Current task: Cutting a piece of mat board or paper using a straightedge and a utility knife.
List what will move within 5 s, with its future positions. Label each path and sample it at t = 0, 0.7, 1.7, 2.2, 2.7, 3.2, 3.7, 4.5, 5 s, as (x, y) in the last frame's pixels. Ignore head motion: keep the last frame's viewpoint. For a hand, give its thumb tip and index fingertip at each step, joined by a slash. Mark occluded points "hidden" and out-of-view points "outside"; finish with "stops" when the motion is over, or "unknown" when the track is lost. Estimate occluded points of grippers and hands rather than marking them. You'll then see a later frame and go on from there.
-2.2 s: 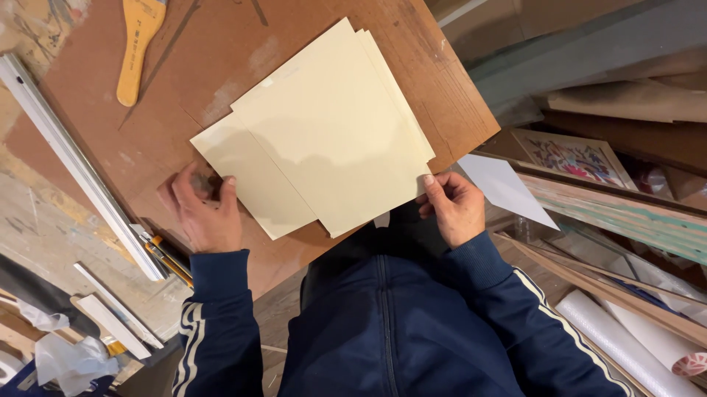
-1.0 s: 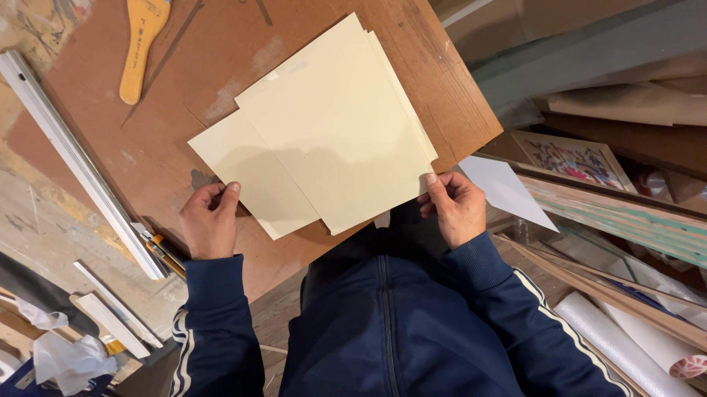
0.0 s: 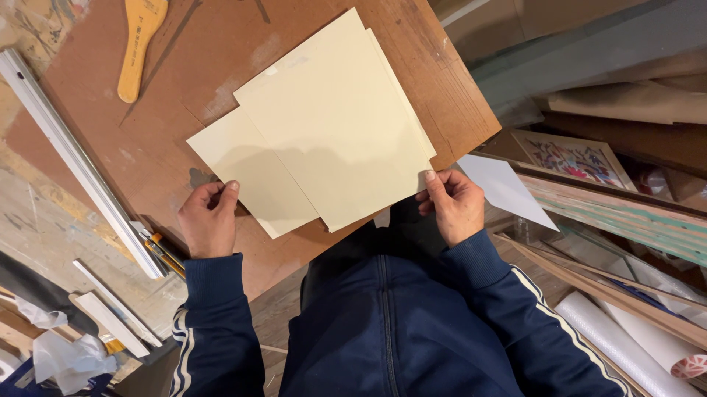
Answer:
aluminium straightedge ruler: (81, 162) (81, 162) (81, 162) (81, 162) (81, 162) (81, 162) (70, 182) outside (160, 214)
left hand: (233, 184)/(229, 189) (316, 159)/(298, 125) (322, 148)/(301, 118) (322, 149)/(301, 117) (323, 150)/(301, 118) (281, 158)/(244, 132) (154, 254)/(118, 258) (140, 252)/(118, 248) (233, 220)/(223, 208)
right hand: (430, 173)/(426, 186) (430, 174)/(427, 185) (431, 175)/(428, 186) (431, 175)/(428, 186) (433, 175)/(429, 188) (467, 171)/(448, 185) (465, 174)/(446, 188) (375, 216)/(371, 219) (338, 246)/(339, 233)

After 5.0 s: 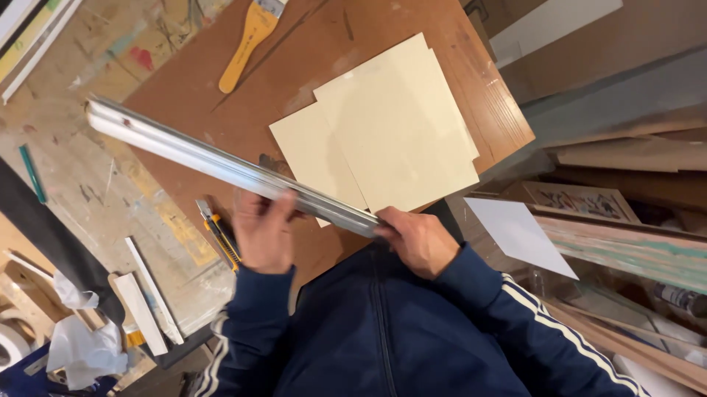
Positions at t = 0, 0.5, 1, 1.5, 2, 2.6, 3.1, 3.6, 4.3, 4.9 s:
aluminium straightedge ruler: (237, 171) (396, 120) (424, 101) (427, 104) (422, 106) (436, 91) (419, 99) stops
yellow and black utility knife: (220, 236) (223, 242) (215, 217) (379, 184) (393, 175) (411, 166) (502, 198) (482, 202) stops
left hand: (288, 195)/(281, 184) (232, 230)/(193, 222) (226, 219)/(206, 202) (368, 191)/(384, 160) (381, 177)/(384, 164) (421, 167)/(424, 152) (429, 117)/(418, 83) (422, 110)/(409, 66) stops
right hand: (377, 232)/(378, 222) (460, 222)/(458, 221) (469, 203)/(462, 204) (469, 198)/(461, 201) (466, 199)/(459, 200) (429, 221)/(432, 187) (471, 206)/(480, 204) (465, 211)/(468, 199) stops

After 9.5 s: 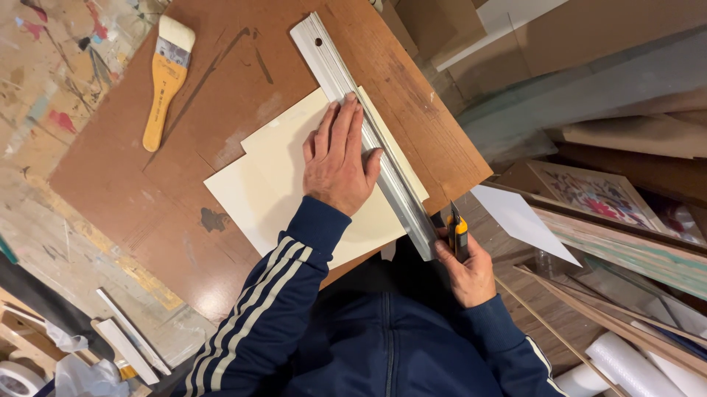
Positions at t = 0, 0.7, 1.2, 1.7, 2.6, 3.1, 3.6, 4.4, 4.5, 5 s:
yellow and black utility knife: (460, 234) (460, 233) (460, 234) (458, 233) (530, 209) (422, 135) (367, 128) (401, 181) (409, 191) (439, 236)
left hand: (379, 151)/(357, 107) (378, 152)/(357, 108) (378, 153)/(355, 107) (378, 152)/(355, 107) (382, 151)/(360, 115) (403, 193)/(351, 116) (400, 201)/(350, 109) (404, 197)/(346, 110) stops
right hand: (438, 245)/(440, 233) (438, 246)/(440, 234) (440, 246)/(441, 234) (438, 246)/(440, 234) (511, 221)/(504, 216) (429, 157)/(435, 121) (371, 147)/(364, 117) (414, 202)/(400, 173) (422, 212)/(411, 183) (451, 259)/(441, 229)

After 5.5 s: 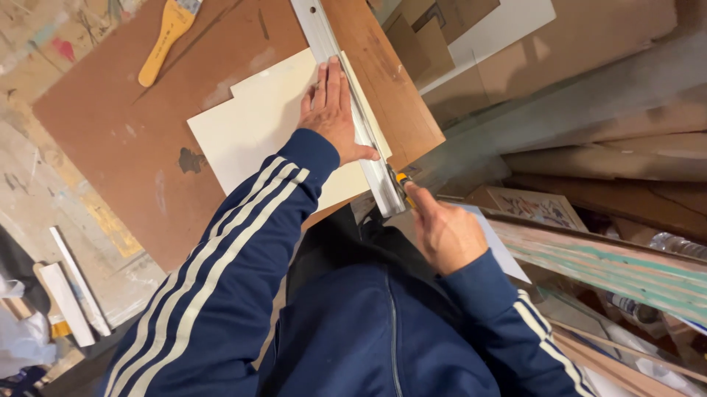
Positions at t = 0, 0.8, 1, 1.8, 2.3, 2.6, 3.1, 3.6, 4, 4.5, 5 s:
yellow and black utility knife: (405, 189) (363, 76) (359, 72) (389, 148) (437, 160) (408, 123) (405, 118) (397, 124) (399, 120) (389, 93) (357, 67)
right hand: (415, 213)/(411, 185) (368, 99)/(368, 67) (365, 95)/(363, 62) (400, 165)/(392, 140) (423, 181)/(443, 166) (395, 144)/(410, 139) (391, 144)/(414, 134) (388, 145)/(409, 138) (385, 144)/(401, 137) (389, 114)/(398, 81) (363, 90)/(360, 57)

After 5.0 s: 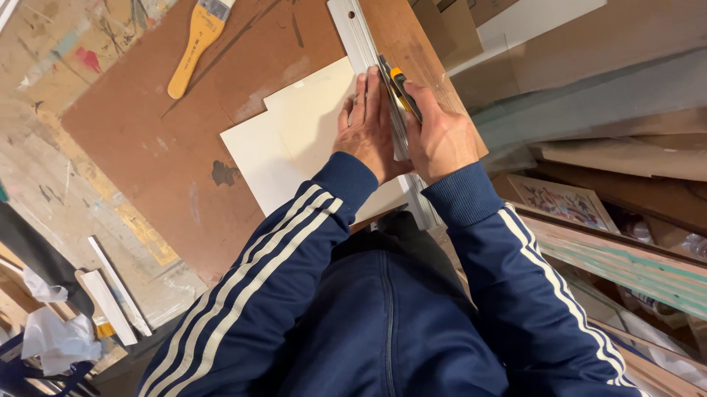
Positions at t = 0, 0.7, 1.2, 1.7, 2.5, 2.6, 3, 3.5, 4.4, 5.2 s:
yellow and black utility knife: (404, 93) (413, 123) (431, 173) (473, 174) (445, 129) (447, 128) (451, 125) (458, 121) (521, 146) (520, 158)
thin cream mat board strip: hidden hidden hidden (410, 114) (406, 112) (408, 111) (410, 113) (410, 112) (488, 122) (493, 136)
right hand: (410, 116)/(409, 83) (421, 151)/(419, 123) (441, 205)/(439, 174) (457, 202)/(483, 188) (428, 157)/(444, 151) (430, 156)/(446, 148) (433, 156)/(447, 146) (439, 154)/(454, 147) (489, 171)/(511, 169) (491, 180)/(511, 179)

